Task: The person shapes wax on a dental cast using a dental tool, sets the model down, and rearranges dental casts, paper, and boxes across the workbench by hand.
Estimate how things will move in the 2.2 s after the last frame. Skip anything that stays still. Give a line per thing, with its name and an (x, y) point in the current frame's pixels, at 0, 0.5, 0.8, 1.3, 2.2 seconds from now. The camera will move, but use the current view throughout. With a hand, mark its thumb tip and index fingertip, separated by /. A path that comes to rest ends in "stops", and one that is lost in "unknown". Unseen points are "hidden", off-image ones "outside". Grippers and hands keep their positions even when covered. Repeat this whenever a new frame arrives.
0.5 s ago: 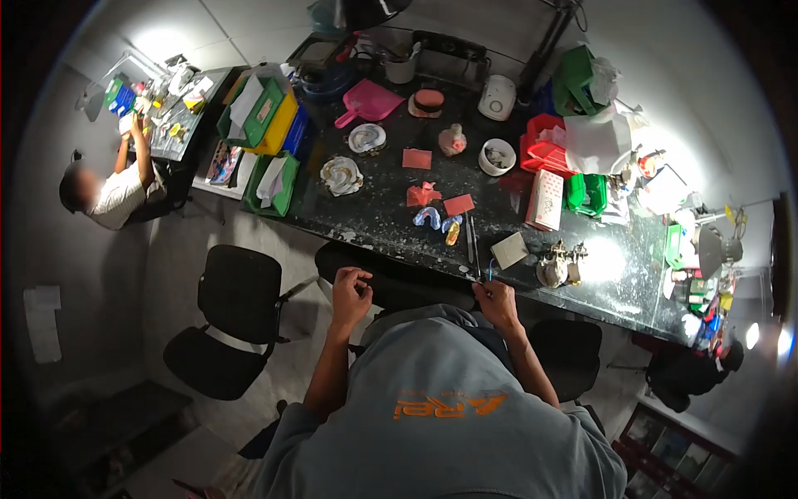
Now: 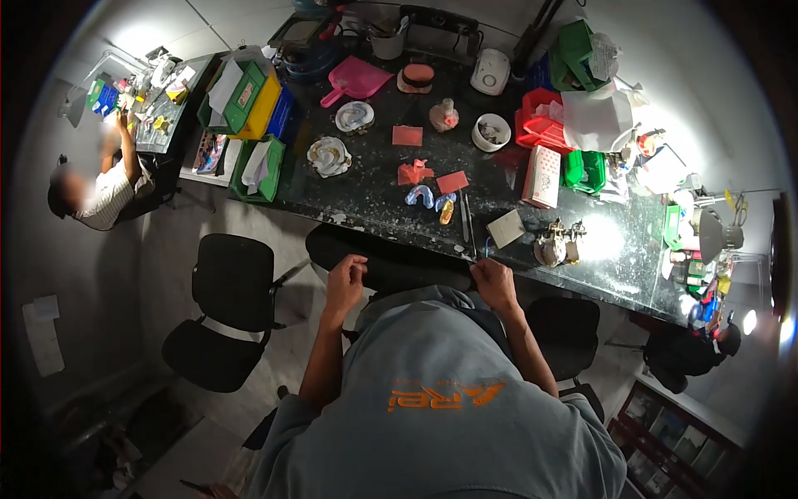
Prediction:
left hand: (363, 264)/(363, 261) (362, 266)/(360, 260) (365, 270)/(364, 265) (361, 264)/(350, 250) (355, 276)/(327, 247)
right hand: (474, 268)/(477, 269) (469, 272)/(470, 268) (471, 271)/(470, 267) (470, 272)/(470, 266) (443, 227)/(453, 214)

